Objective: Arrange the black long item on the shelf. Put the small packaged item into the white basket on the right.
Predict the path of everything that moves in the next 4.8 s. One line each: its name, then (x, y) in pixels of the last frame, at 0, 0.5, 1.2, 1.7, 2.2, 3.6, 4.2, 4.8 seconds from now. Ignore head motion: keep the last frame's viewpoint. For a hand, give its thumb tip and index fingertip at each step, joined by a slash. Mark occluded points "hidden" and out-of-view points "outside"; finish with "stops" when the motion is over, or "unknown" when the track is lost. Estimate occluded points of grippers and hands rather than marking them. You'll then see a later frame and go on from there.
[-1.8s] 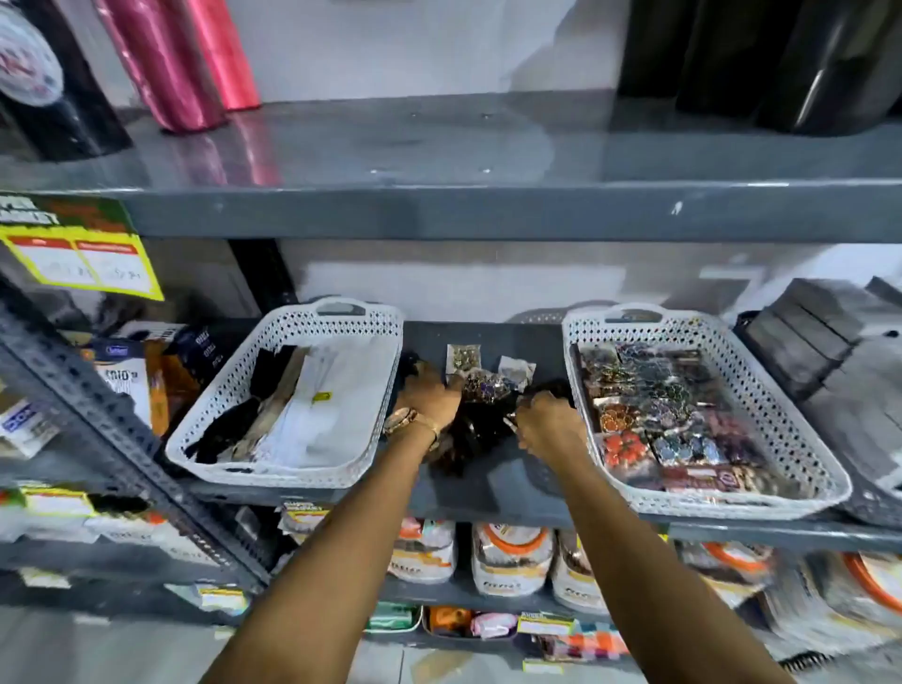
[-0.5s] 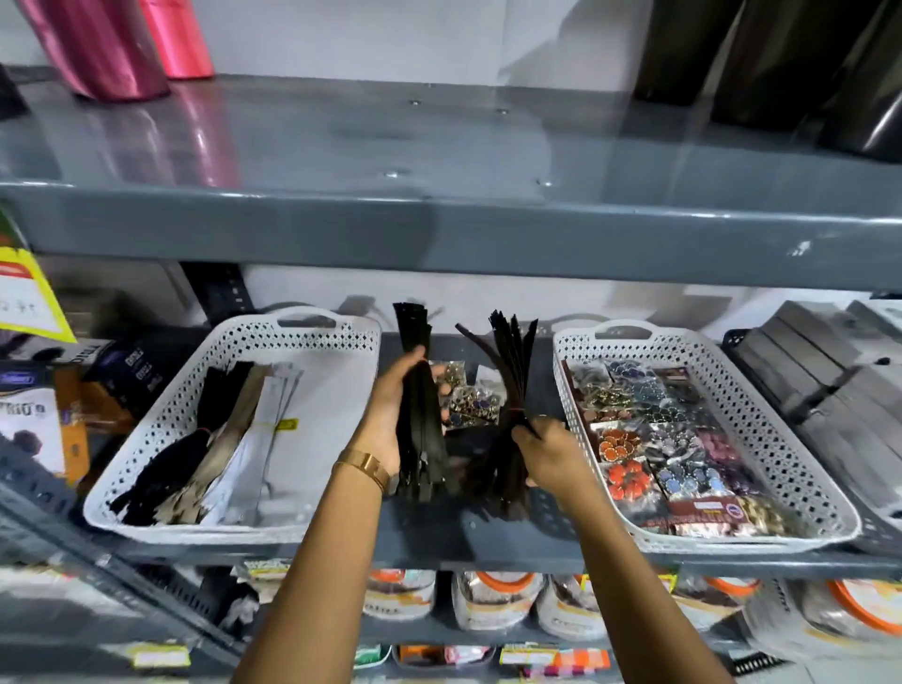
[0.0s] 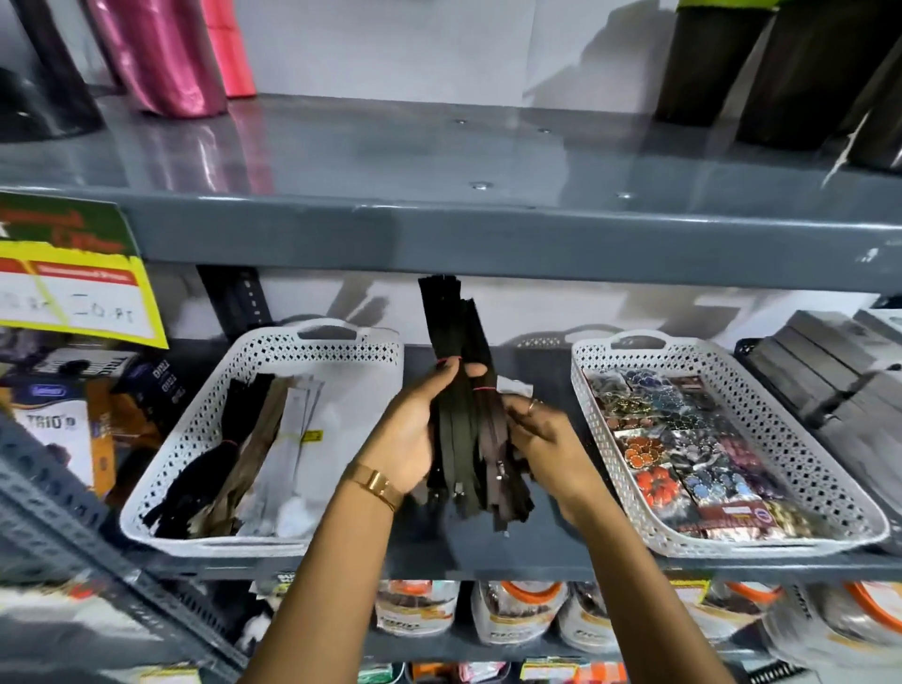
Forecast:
black zipper bundle: (454, 406) (361, 410) (414, 413) (420, 413) (453, 432) (420, 432) (428, 467) (428, 467)
dark brown zipper bundle: (492, 420) (400, 439) (446, 439) (450, 439) (479, 449) (452, 420) (481, 453) (481, 453)
packet of gold buttons: (470, 386) (470, 386) (470, 386) (495, 411) (524, 433) stops
white-backed button packet: (514, 388) (514, 388) (514, 388) (535, 398) (562, 418) (564, 417) (553, 409) (562, 407)
packet of reddish buttons: hidden hidden (503, 474) (512, 485) hidden (547, 499) (552, 490) (542, 477)
packet of metallic buttons: (505, 417) (505, 417) (540, 414) hidden hidden (582, 443) stops
left hand: (458, 366)/(488, 376) (365, 370)/(396, 371) (421, 371)/(445, 380) (432, 376)/(454, 385) (468, 392)/(483, 403) (454, 435)/(445, 435) (563, 510)/(545, 425) (537, 475)/(525, 433)
right hand: (500, 424)/(469, 408) (424, 447)/(440, 407) (455, 409)/(467, 372) (472, 479)/(487, 409) (502, 471)/(525, 418) (444, 461)/(444, 437) (583, 451)/(541, 402) (603, 450)/(583, 388)

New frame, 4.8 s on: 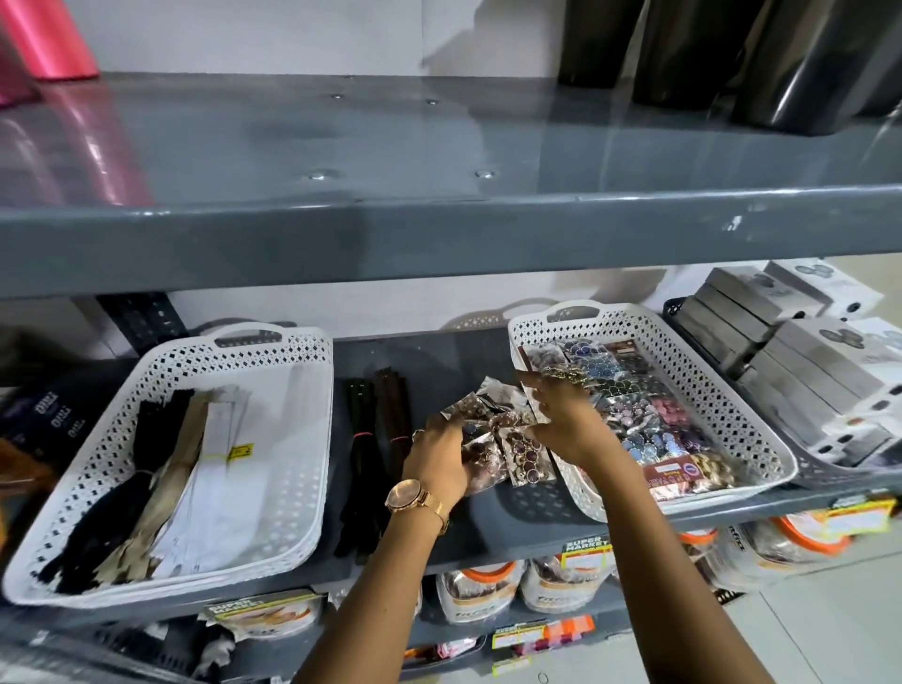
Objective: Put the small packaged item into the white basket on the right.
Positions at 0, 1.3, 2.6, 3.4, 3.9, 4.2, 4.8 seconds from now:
packet of gold buttons: (465, 409) (465, 409) (465, 409) (465, 409) (465, 409) (481, 423) (475, 422)
packet of dark brown buttons: (526, 456) (521, 468) (665, 450) stops
packet of reddish buttons: (482, 463) (447, 417) (615, 454) stops
packet of blue buttons: (478, 427) (478, 427) (472, 432) (590, 390) (578, 421) stops
packet of metallic buttons: (513, 419) (513, 419) (499, 428) (648, 389) (630, 398) (630, 401) (629, 406)
left hand: (479, 460)/(465, 419) (457, 415)/(442, 398) (473, 438)/(468, 427) (589, 398)/(588, 375) (558, 389)/(557, 360) (471, 401)/(460, 401) (468, 410)/(458, 415)
right hand: (538, 428)/(516, 368) (513, 446)/(515, 424) (513, 431)/(490, 403) (636, 392)/(621, 369) (615, 391)/(605, 366) (513, 376)/(495, 356) (493, 388)/(481, 370)

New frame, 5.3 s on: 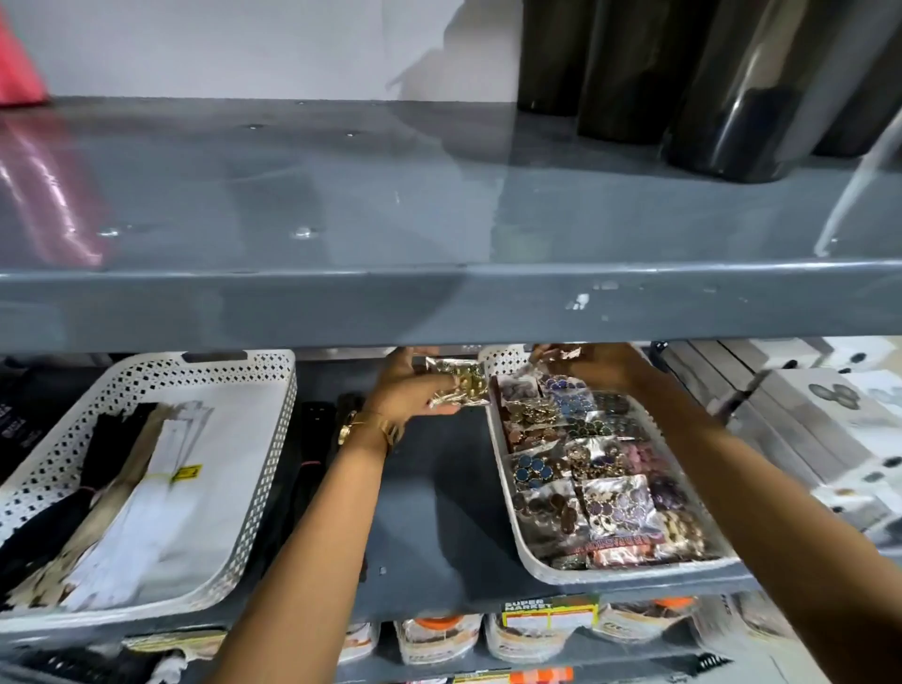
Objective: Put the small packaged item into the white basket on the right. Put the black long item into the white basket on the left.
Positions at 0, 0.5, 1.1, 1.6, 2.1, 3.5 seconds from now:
black zipper bundle: (310, 468) (310, 468) (310, 468) (289, 507) (305, 483) (157, 494)
dark brown zipper bundle: (345, 437) (345, 437) (345, 437) (345, 437) (329, 489) (144, 504)
packet of gold buttons: (458, 381) (538, 416) (536, 425) (520, 427) stops
white-backed button packet: (560, 355) (595, 404) (581, 420) stops
left hand: (462, 388)/(453, 359) (517, 413)/(532, 397) (509, 425)/(528, 399) (355, 444)/(315, 401) (316, 474)/(314, 455) (192, 515)/(207, 461)
right hand: (545, 371)/(537, 358) (601, 423)/(579, 412) (600, 400)/(578, 410) (411, 427)/(409, 421) (354, 487)/(377, 480) (196, 522)/(209, 475)

